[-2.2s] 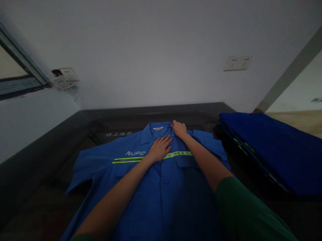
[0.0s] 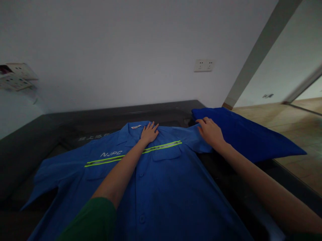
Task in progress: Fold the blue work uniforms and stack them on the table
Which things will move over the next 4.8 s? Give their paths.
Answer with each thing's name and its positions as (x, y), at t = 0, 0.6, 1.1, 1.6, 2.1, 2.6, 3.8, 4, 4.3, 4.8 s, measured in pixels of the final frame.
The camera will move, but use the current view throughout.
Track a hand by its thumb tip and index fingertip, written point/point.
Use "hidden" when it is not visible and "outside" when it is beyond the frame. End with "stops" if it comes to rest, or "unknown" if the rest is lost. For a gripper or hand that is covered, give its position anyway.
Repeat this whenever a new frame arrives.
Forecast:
blue short-sleeved work shirt with neon stripes: (137, 183) (137, 182) (138, 180) (137, 180) (137, 181) (138, 181) (139, 190) (139, 188) stops
left hand: (158, 131)/(158, 125) (150, 125)/(147, 120) (152, 125)/(148, 115) (152, 123)/(149, 115) (168, 130)/(166, 124) (180, 143)/(184, 139) (186, 153)/(189, 146) (189, 150)/(191, 143) (189, 151)/(192, 143) (189, 152)/(193, 145)
right hand: (198, 129)/(195, 124) (180, 134)/(178, 132) (169, 127)/(170, 127) (174, 124)/(174, 123) (173, 134)/(169, 130) (189, 141)/(186, 136) (203, 157)/(201, 156) (196, 154)/(195, 149) (195, 153)/(193, 147) (192, 149)/(193, 152)

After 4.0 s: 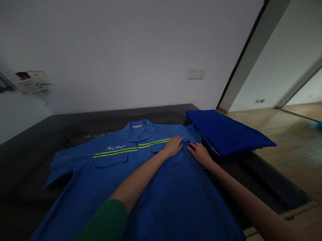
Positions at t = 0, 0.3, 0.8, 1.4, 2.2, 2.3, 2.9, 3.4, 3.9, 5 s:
blue short-sleeved work shirt with neon stripes: (139, 177) (138, 176) (137, 176) (137, 176) (137, 176) (137, 176) (137, 176) (138, 175) (134, 178) (132, 182)
left hand: (182, 145)/(184, 139) (182, 146)/(185, 138) (182, 146)/(186, 140) (182, 147)/(186, 140) (181, 146)/(185, 138) (181, 146)/(186, 139) (185, 149)/(189, 145) (185, 152)/(190, 146) (180, 154)/(186, 148) (61, 178)/(71, 164)
right hand: (188, 148)/(188, 145) (188, 147)/(186, 142) (185, 144)/(186, 147) (188, 146)/(184, 144) (186, 146)/(185, 148) (187, 146)/(185, 147) (194, 149)/(192, 144) (185, 132)/(186, 128) (182, 133)/(186, 129) (171, 131)/(172, 126)

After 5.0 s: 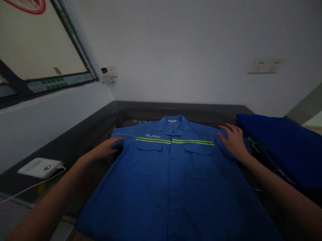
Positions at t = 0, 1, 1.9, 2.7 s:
left hand: (122, 148)/(127, 139) (126, 146)/(127, 144) (135, 145)/(137, 138) (140, 136)/(140, 131)
right hand: (217, 133)/(218, 128) (131, 145)/(127, 142) (157, 142)/(152, 141) (223, 150)/(221, 143)

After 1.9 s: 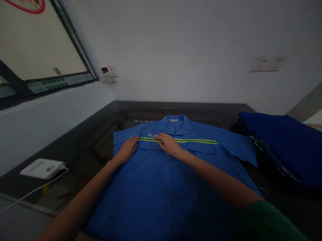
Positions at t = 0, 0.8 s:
left hand: (137, 145)/(139, 138) (142, 136)/(142, 130)
right hand: (159, 142)/(155, 140) (226, 149)/(224, 142)

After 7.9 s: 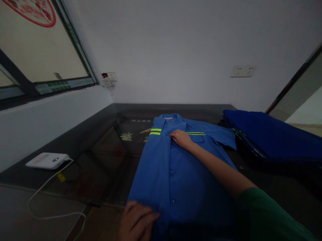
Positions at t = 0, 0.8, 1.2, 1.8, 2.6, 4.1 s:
blue short-sleeved work shirt with neon stripes: (175, 167) (173, 152) (173, 153) stops
left hand: (150, 219)/(159, 217) (162, 117)/(161, 120) (163, 119)/(161, 121) (158, 116)/(159, 116) (153, 129)/(151, 127) (160, 131)/(158, 126)
right hand: (173, 137)/(169, 136) (180, 129)/(180, 125) (181, 134)/(178, 129) (185, 136)/(182, 130) (168, 117)/(166, 116) (158, 120)/(155, 117)

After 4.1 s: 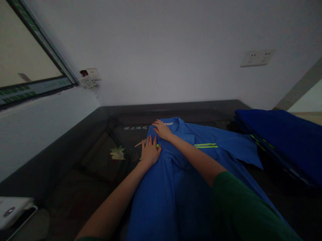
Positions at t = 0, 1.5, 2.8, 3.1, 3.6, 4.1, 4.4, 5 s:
left hand: (160, 145)/(156, 137) (165, 137)/(167, 131) (169, 154)/(169, 155) (169, 157)/(169, 157) (168, 154)/(167, 142) (168, 153)/(166, 141) (166, 142)/(166, 137) (169, 138)/(169, 131)
right hand: (155, 129)/(152, 125) (168, 160)/(169, 157) (170, 159)/(169, 154) (171, 160)/(171, 156) (172, 160)/(173, 159) (171, 175)/(167, 164) (174, 157)/(170, 151) (173, 152)/(172, 142)

